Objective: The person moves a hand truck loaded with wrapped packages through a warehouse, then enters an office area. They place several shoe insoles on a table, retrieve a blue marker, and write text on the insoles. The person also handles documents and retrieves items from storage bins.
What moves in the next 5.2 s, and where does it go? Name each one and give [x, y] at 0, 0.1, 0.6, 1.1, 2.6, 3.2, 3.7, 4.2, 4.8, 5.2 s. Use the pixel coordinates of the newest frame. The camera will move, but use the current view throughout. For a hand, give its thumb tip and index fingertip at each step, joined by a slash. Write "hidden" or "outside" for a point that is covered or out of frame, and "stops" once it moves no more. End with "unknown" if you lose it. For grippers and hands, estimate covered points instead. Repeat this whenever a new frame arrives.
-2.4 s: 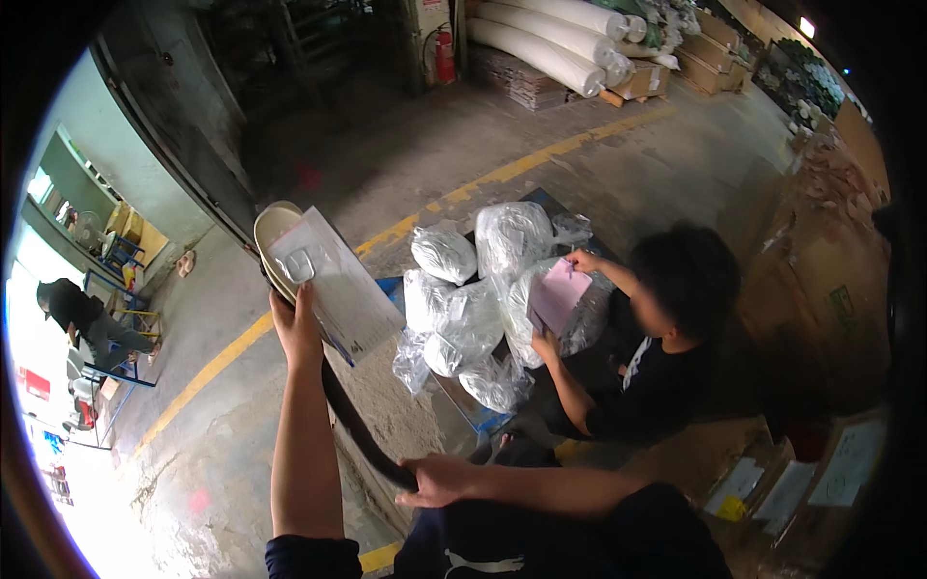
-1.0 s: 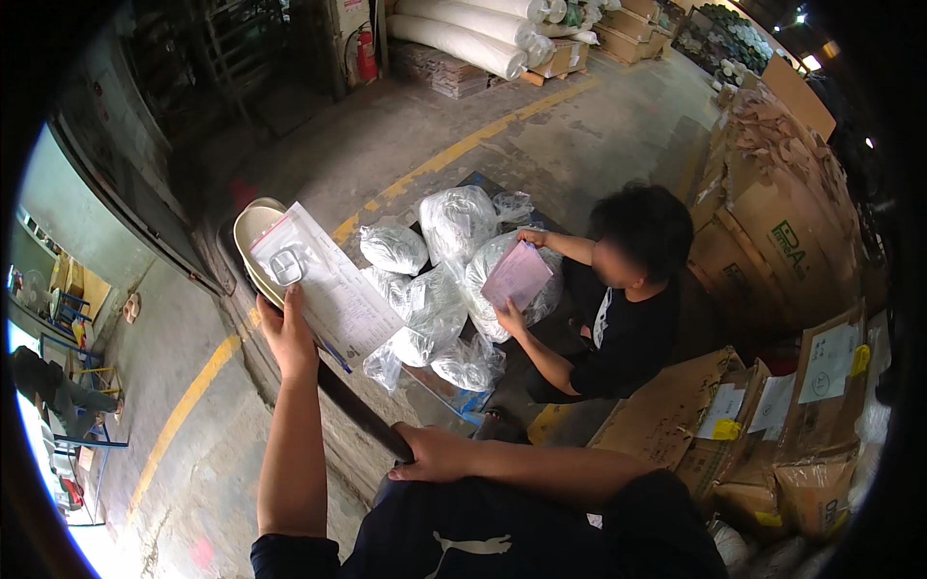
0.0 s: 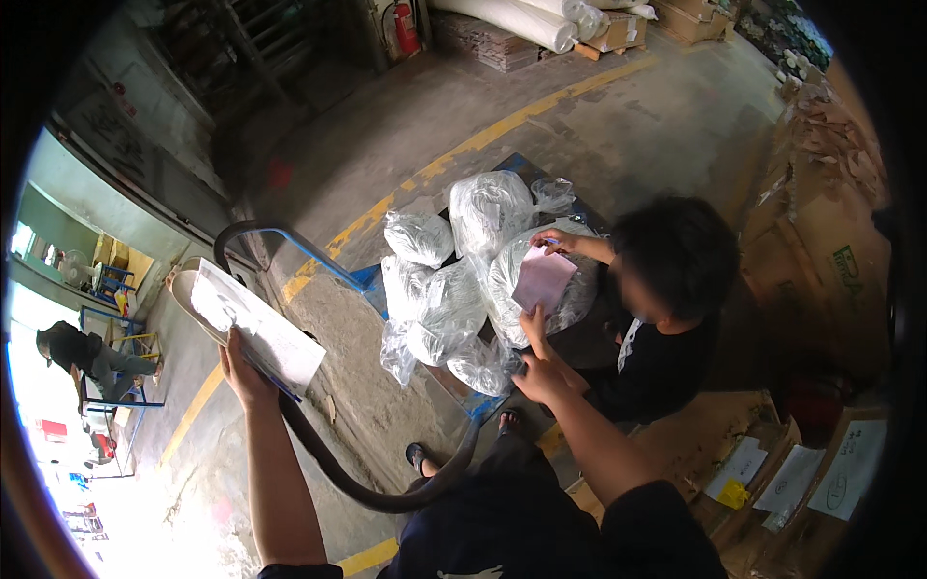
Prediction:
paper form in clear sleeve with buckle, and pen: [258, 327] [252, 332] [282, 337] [229, 420] [212, 281] [217, 266] [228, 226] [299, 139] [398, 97] [434, 111]
white shoe sole: [188, 289] [183, 297] [218, 277] [206, 368] [221, 253] [230, 247] [245, 205] [329, 125] [424, 100] [453, 127]
left hand: [231, 333]/[234, 317] [227, 338]/[238, 322] [246, 335]/[259, 320] [215, 415]/[229, 408] [208, 274]/[209, 266] [216, 256]/[219, 251] [228, 214]/[230, 209] [305, 128]/[312, 117] [408, 91]/[418, 89] [445, 111]/[461, 113]
right hand: [512, 380]/[525, 359] [492, 349]/[507, 323] [503, 417]/[517, 414] [473, 402]/[487, 402] [308, 154]/[357, 149] [304, 255]/[328, 262] [362, 239]/[392, 249] [439, 241]/[449, 247] [338, 212]/[337, 225] [321, 171]/[319, 182]

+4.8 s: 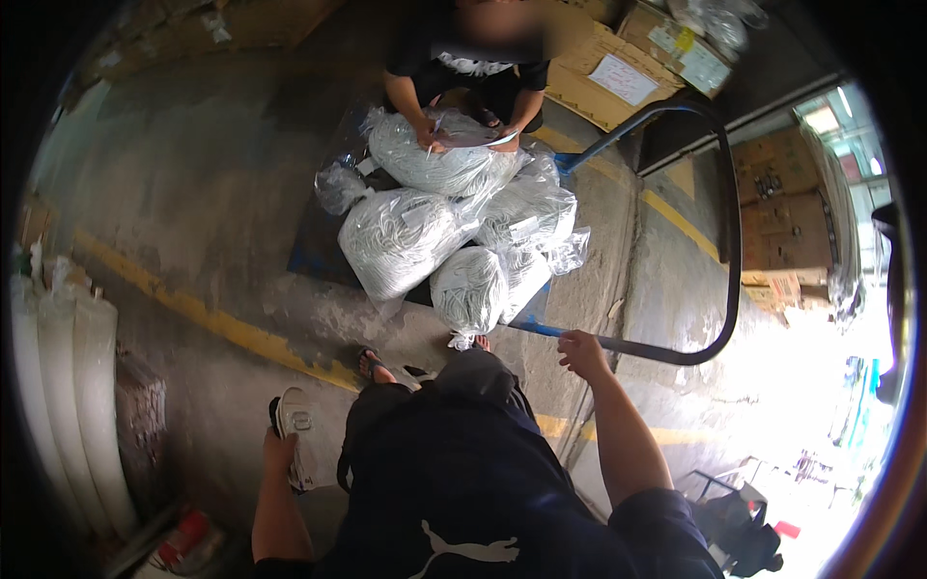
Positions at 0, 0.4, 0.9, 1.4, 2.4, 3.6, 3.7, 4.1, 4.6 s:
paper form in clear sleeve with buckle, and pen: [311, 446] [315, 365] [315, 369] [324, 392] [322, 369] [316, 380] [317, 390] [345, 392] [330, 333]
white shoe sole: [293, 405] [330, 319] [337, 325] [334, 343] [348, 324] [328, 330] [324, 338] [356, 345] [348, 289]
left hand: [294, 436]/[280, 428] [309, 347]/[299, 324] [313, 352]/[303, 331] [320, 377]/[304, 359] [324, 353]/[313, 330] [313, 362]/[297, 342] [313, 369]/[296, 350] [341, 371]/[324, 348] [326, 317]/[317, 287]
right hand: [558, 343]/[562, 340] [511, 430]/[516, 427] [521, 402]/[523, 401] [538, 392]/[537, 393] [539, 401]/[537, 403] [544, 398]/[542, 399] [550, 393]/[547, 393] [550, 397]/[547, 398] [561, 397]/[559, 398]

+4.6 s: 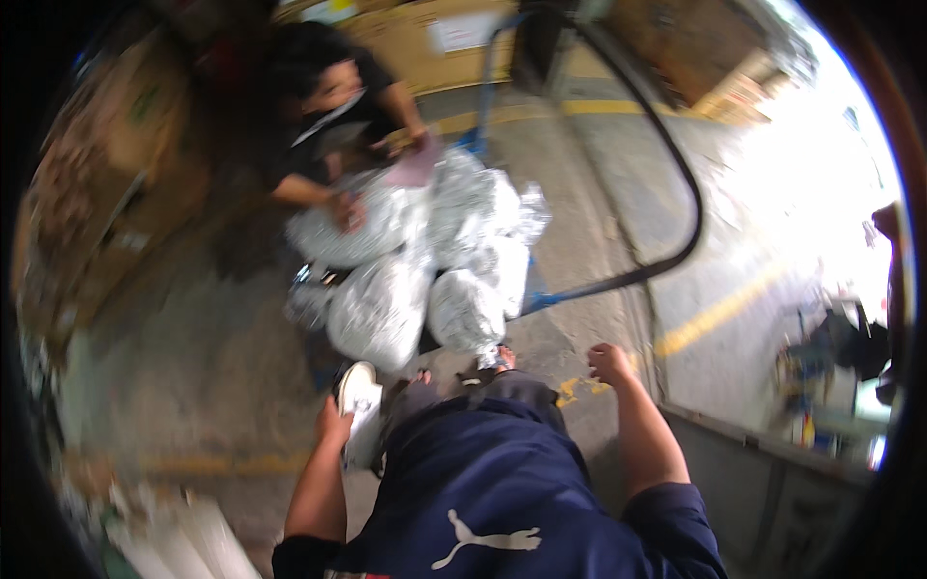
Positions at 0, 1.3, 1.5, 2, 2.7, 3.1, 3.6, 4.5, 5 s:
paper form in clear sleeve with buckle, and pen: [364, 424] [473, 447] [537, 463] [588, 475] [649, 486] [582, 437] [580, 389] [742, 264] [776, 227]
white shoe sole: [355, 382] [514, 446] [562, 460] [638, 489] [677, 473] [604, 397] [591, 348] [692, 225] [787, 226]
left hand: [352, 414]/[331, 396] [493, 445]/[506, 422] [540, 457]/[565, 440] [639, 498]/[654, 489] [664, 478]/[673, 459] [586, 423]/[577, 403] [583, 372]/[566, 354] [689, 233]/[680, 223] [781, 223]/[780, 213]
right hand: [588, 355]/[589, 355] [477, 571]/[471, 570] outside outside outside [657, 531]/[653, 530] [692, 405]/[690, 399] [761, 325]/[757, 328] [758, 358]/[754, 360]

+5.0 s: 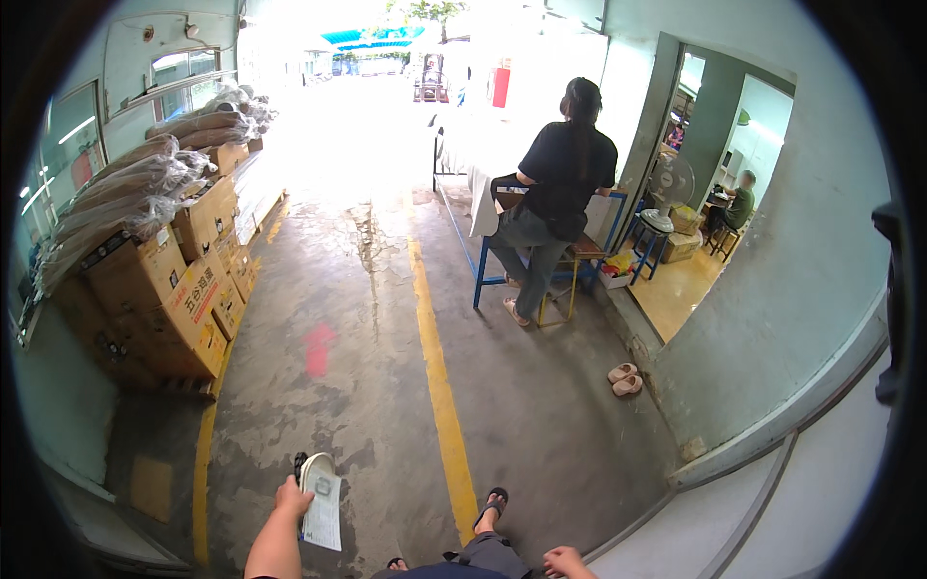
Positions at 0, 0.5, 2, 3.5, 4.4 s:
paper form in clear sleeve with buckle, and pen: [323, 511] [412, 451] hidden [589, 277] hidden
white shoe sole: [316, 469] [415, 415] [440, 330] [594, 267] [638, 255]
left hand: [314, 498]/[296, 486] [410, 435]/[391, 426] [432, 336]/[419, 328] [588, 271]/[580, 266] [635, 250]/[628, 247]
right hand: [543, 556]/[543, 557] [599, 475]/[598, 479] [591, 385]/[592, 391] [668, 314]/[668, 318] [685, 296]/[684, 299]

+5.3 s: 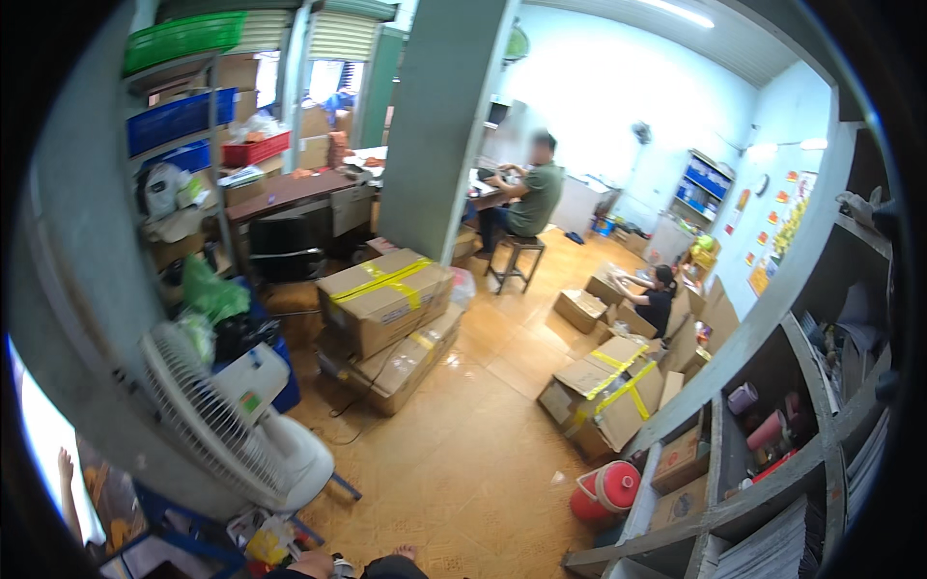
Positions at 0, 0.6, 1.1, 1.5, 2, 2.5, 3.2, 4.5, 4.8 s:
paper form in clear sleeve with buckle, and pen: hidden [439, 437] [434, 435] [473, 316] [517, 250] [533, 247] [545, 221] [602, 239] [600, 232]
white shoe sole: [369, 523] [448, 414] [424, 425] [467, 300] [507, 231] [512, 235] [530, 224] [569, 231] [572, 228]
white shoe sole: hidden hidden hidden hidden hidden hidden [527, 219] [565, 218] [566, 216]
left hand: [329, 560]/[325, 559] [438, 423]/[433, 411] [430, 424]/[415, 421] [467, 307]/[457, 303] [512, 242]/[505, 243] [526, 242]/[520, 245] [534, 220]/[534, 225] [568, 219]/[567, 223] [572, 219]/[570, 222]
right hand: outside [543, 517]/[540, 523] [595, 413]/[595, 415] [582, 387]/[581, 390] [572, 347]/[573, 352] [564, 253]/[564, 253] [551, 220]/[551, 224] [608, 239]/[608, 239] [606, 231]/[606, 231]

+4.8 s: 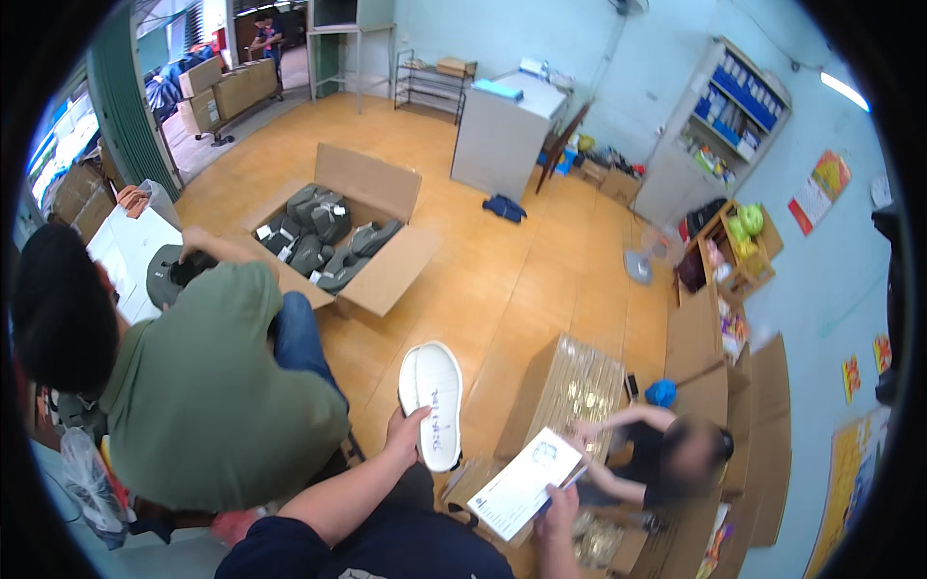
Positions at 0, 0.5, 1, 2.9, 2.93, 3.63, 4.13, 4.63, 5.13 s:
paper form in clear sleeve with buckle, and pen: [526, 483] [535, 301] [522, 195] [525, 105] [525, 105] [470, 107] [441, 99] [456, 83] [453, 79]
white shoe sole: [439, 407] [438, 289] [505, 182] [496, 92] stops
white shoe sole: [408, 384] [416, 260] [492, 172] [487, 73] [491, 74] [508, 89] [507, 84] [521, 80] [516, 79]
black shoe sole: hidden hidden hidden [483, 68] [488, 69] [503, 91] stops
black shoe sole: hidden hidden hidden hidden hidden hidden [497, 89] [511, 85] [516, 85]
left hand: [428, 408]/[425, 400] [422, 277]/[425, 280] [494, 189]/[489, 193] [483, 74]/[482, 76] [486, 75]/[486, 77] [499, 92]/[503, 90] [503, 84]/[503, 89] [512, 80]/[518, 83] [501, 88]/[509, 88]
right hand: [551, 485]/[555, 468] [553, 305]/[553, 297] [529, 188]/[523, 191] [533, 102]/[532, 105] [532, 103]/[532, 106] [472, 105]/[474, 108] [441, 96]/[442, 101] [455, 79]/[457, 82] [452, 75]/[453, 78]

